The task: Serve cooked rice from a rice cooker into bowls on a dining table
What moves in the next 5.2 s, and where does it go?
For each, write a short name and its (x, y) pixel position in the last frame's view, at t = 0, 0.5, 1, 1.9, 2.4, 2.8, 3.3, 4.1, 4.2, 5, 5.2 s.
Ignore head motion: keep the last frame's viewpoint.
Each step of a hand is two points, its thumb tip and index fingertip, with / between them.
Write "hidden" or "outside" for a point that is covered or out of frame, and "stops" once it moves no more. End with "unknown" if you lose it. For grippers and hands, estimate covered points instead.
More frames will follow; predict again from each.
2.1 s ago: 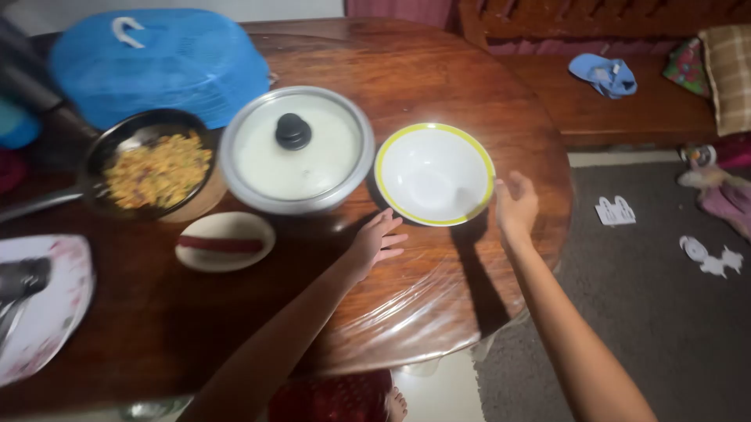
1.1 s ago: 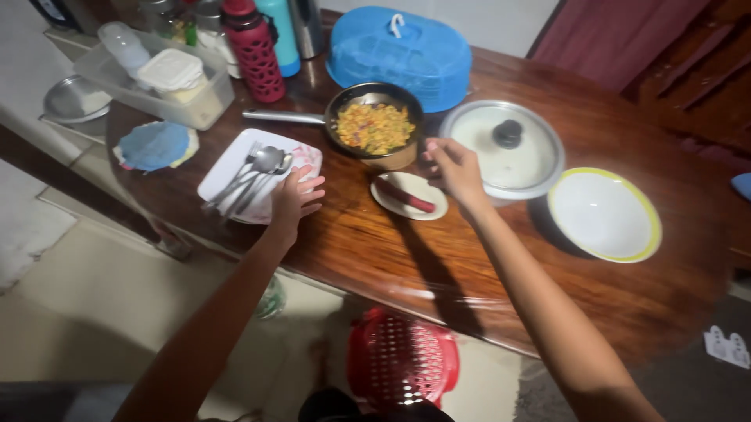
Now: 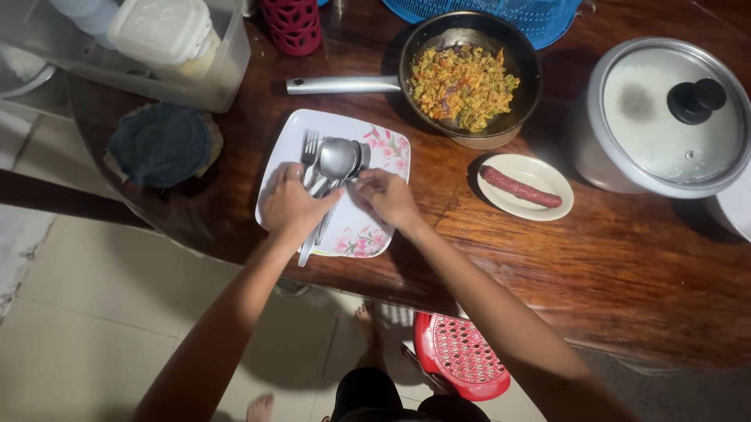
square floral plate: (336, 183) (337, 184) (347, 183) (465, 244) (499, 271) (472, 253) (467, 251) (494, 270) stops
yellow-rimmed flat plate: hidden hidden (292, 163) (292, 163) (292, 163) (292, 163) (292, 163) (332, 186) (334, 186) (403, 183) (437, 200)
bunch of cutlery: (325, 178) (330, 175) (325, 165) (378, 183) (412, 209) (411, 214) (388, 198) (248, 163) (249, 161) (304, 147) (341, 155)
left hand: (340, 187)/(303, 167) (333, 205)/(312, 172) (325, 199)/(306, 159) (382, 219)/(358, 178) (417, 245)/(390, 205) (415, 249)/(390, 210) (394, 230)/(371, 192) (261, 197)/(228, 166) (263, 195)/(233, 164) (313, 183)/(285, 145) (348, 191)/(322, 152)
right hand: (359, 189)/(357, 178) (394, 201)/(404, 186) (399, 196)/(401, 193) (530, 255)/(525, 251) (553, 291)/(549, 285) (527, 270)/(524, 266) (526, 259)/(530, 257) (374, 196)/(395, 188) (378, 197)/(395, 187) (459, 174)/(465, 161) (494, 193)/(498, 182)

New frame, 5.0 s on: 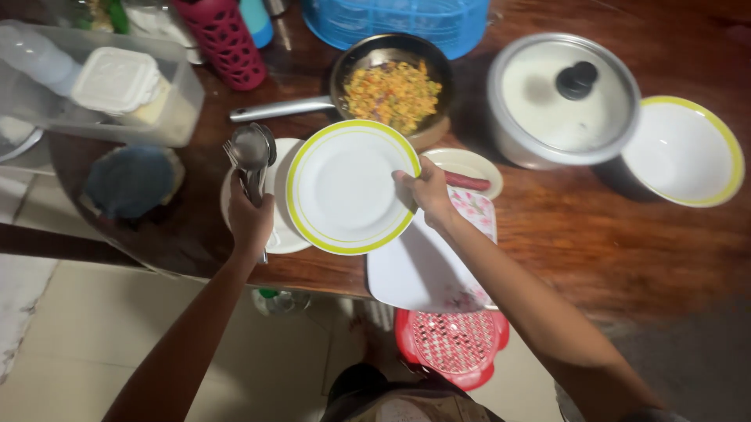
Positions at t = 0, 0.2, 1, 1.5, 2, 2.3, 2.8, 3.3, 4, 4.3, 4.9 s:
yellow-rimmed flat plate: (353, 186) (388, 199) (562, 271) (582, 270) (572, 250) (571, 247) (592, 254) stops
bunch of cutlery: (252, 164) (285, 166) (436, 187) (474, 187) (480, 191) (471, 189) (430, 181) (351, 160) (350, 146) (342, 147) (315, 179)
oval dish with sausage: (465, 176) (465, 176) (465, 176) (465, 176) (465, 176) (465, 176) (465, 176) (465, 176) (433, 170) (437, 168) (441, 168)
left hand: (265, 195)/(236, 165) (296, 198)/(270, 167) (437, 219)/(415, 183) (470, 218)/(456, 180) (480, 226)/(461, 188) (471, 223)/(451, 186) (432, 216)/(410, 178) (356, 195)/(334, 158) (354, 180)/(334, 145) (347, 181)/(325, 145) (327, 204)/(294, 175)
right hand: (398, 171)/(405, 160) (435, 184)/(439, 174) (602, 262)/(601, 253) (619, 266)/(620, 260) (606, 251)/(607, 248) (601, 252)/(612, 261) (579, 233)/(592, 222) (481, 196)/(485, 200) (461, 180)/(461, 187) (470, 180)/(476, 186) (320, 188)/(319, 197)

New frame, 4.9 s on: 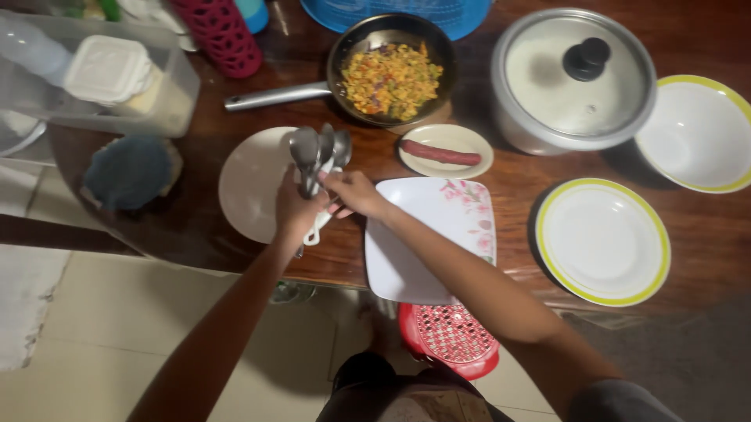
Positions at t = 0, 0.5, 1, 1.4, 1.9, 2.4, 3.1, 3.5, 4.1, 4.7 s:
bunch of cutlery: (315, 166) (293, 173) (284, 177) (256, 165) (261, 157) (276, 157) (265, 162) (280, 163) (294, 159) (357, 166)
metal spoon: hidden (313, 152) (301, 186) (317, 192) (307, 195) (310, 204) stops
metal spoon: hidden hidden hidden hidden hidden hidden hidden hidden (348, 175) (450, 215)
white rice paddle: (322, 209) (302, 169) (292, 180) (269, 161) (276, 155) (290, 154) (287, 161) (308, 159) (324, 158) (387, 165)
left hand: (327, 192)/(294, 163) (308, 182)/(288, 170) (302, 191)/(284, 178) (272, 187)/(254, 171) (276, 181)/(258, 160) (286, 180)/(268, 154) (276, 177)/(263, 166) (288, 175)/(284, 177) (302, 172)/(294, 172) (370, 180)/(357, 177)
right hand: (319, 175)/(319, 185) (308, 176)/(307, 186) (300, 195)/(301, 200) (317, 197)/(323, 196) (310, 197)/(321, 197) (290, 176)/(285, 188) (294, 185)/(288, 188) (282, 164)/(291, 181) (338, 163)/(331, 180) (446, 219)/(446, 216)

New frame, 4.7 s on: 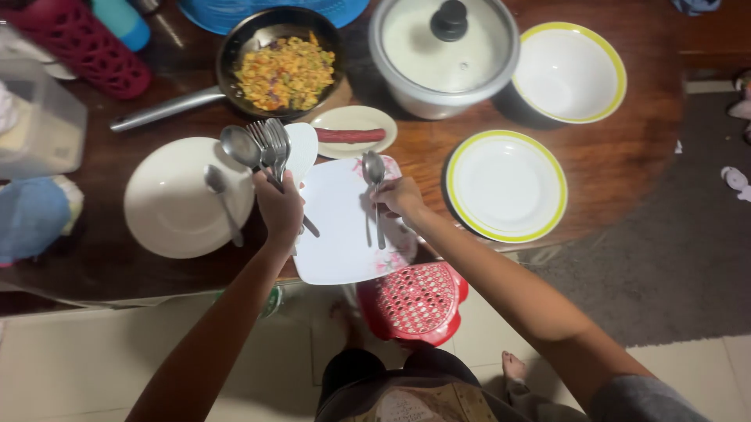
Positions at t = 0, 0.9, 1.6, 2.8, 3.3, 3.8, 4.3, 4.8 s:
bunch of cutlery: (270, 162) (268, 164) (222, 175) (163, 188) (202, 160) (326, 153) (381, 152) (385, 152)
metal spoon: (375, 191) (378, 206) (371, 198) stops
metal spoon: hidden hidden hidden hidden (246, 208) (394, 195) (486, 196) (483, 201)
white rice paddle: (300, 155) (299, 157) (255, 171) (262, 159) (261, 163) (412, 158) (505, 164) (497, 166)
left hand: (286, 173)/(274, 172) (286, 176)/(274, 175) (239, 186)/(229, 192) (184, 193)/(177, 196) (230, 170)/(212, 176) (342, 156)/(337, 166) (397, 160)/(387, 165) (398, 159)/(396, 178)
right hand: (374, 196)/(374, 194) (375, 212)/(380, 205) (229, 178)/(244, 194) (238, 196)/(249, 186) (242, 202)/(249, 192) (389, 188)/(395, 187) (480, 187)/(491, 189) (478, 191)/(487, 190)

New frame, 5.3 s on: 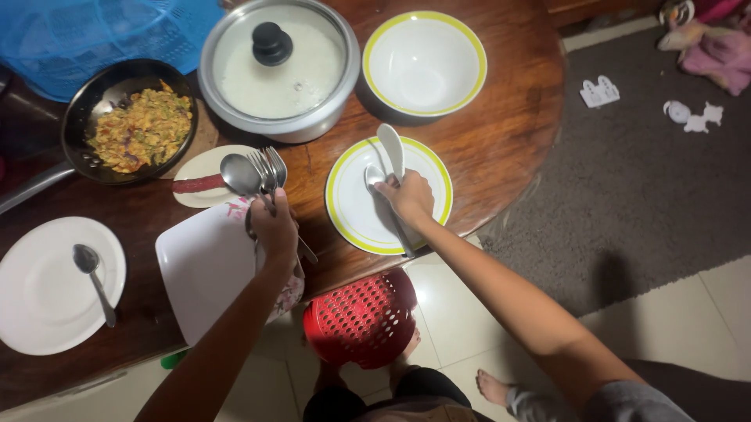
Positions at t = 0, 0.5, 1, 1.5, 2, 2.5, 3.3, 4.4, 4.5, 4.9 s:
bunch of cutlery: (262, 185) (226, 196) (95, 248) (20, 291) (28, 270) (72, 244) (207, 220) (138, 246) (140, 245) (178, 225)
metal fork: hidden (248, 251) (160, 266) (132, 276) (150, 280) (135, 280) (105, 279) stops
metal fork: hidden hidden hidden hidden hidden hidden (216, 220) (252, 266) (251, 266) (227, 264)
white rice paddle: (392, 161) (265, 174) (177, 199) (128, 223) (125, 233) (134, 215) (243, 186) (253, 217) (253, 217) (239, 198)
left hand: (274, 189)/(285, 210) (241, 207)/(249, 215) (118, 252)/(130, 251) (45, 297)/(52, 294) (48, 281)/(61, 274) (89, 251)/(112, 248) (213, 231)/(228, 227) (149, 260)/(166, 253) (152, 259)/(169, 250) (182, 240)/(193, 232)
right hand: (379, 187)/(389, 189) (245, 206)/(258, 210) (166, 233)/(171, 238) (123, 253)/(134, 260) (135, 271)/(153, 261) (115, 247)/(129, 252) (220, 216)/(227, 217) (252, 253)/(264, 250) (253, 253)/(261, 251) (220, 224)/(230, 233)

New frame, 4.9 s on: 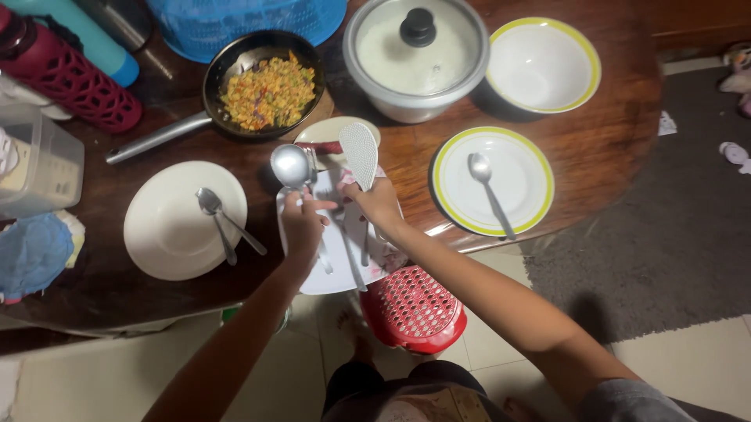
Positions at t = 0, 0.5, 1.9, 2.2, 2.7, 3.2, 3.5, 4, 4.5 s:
bunch of cutlery: (300, 182) (391, 168) hidden hidden hidden hidden hidden hidden hidden
metal fork: hidden (407, 177) (487, 189) (500, 193) stops
white rice paddle: (360, 164) (431, 152) (506, 155) (498, 142) (401, 160) (360, 193) (355, 197) (404, 165) (495, 157)
metal serving ladle: hidden hidden (394, 159) (397, 150) (329, 170) (322, 207) (319, 206) (350, 164) (446, 135)
left hand: (306, 195)/(308, 190) (392, 182)/(395, 180) (403, 168)/(402, 165) (404, 167)/(404, 162) (337, 184)/(331, 180) (330, 219)/(328, 211) (325, 219)/(322, 212) (353, 177)/(354, 174) (445, 150)/(448, 148)
right hand: (342, 185)/(345, 196) (401, 178)/(410, 182) (485, 182)/(489, 183) (493, 151)/(508, 155) (405, 172)/(402, 180) (362, 203)/(367, 199) (358, 209)/(366, 203) (403, 179)/(409, 174) (493, 169)/(496, 170)

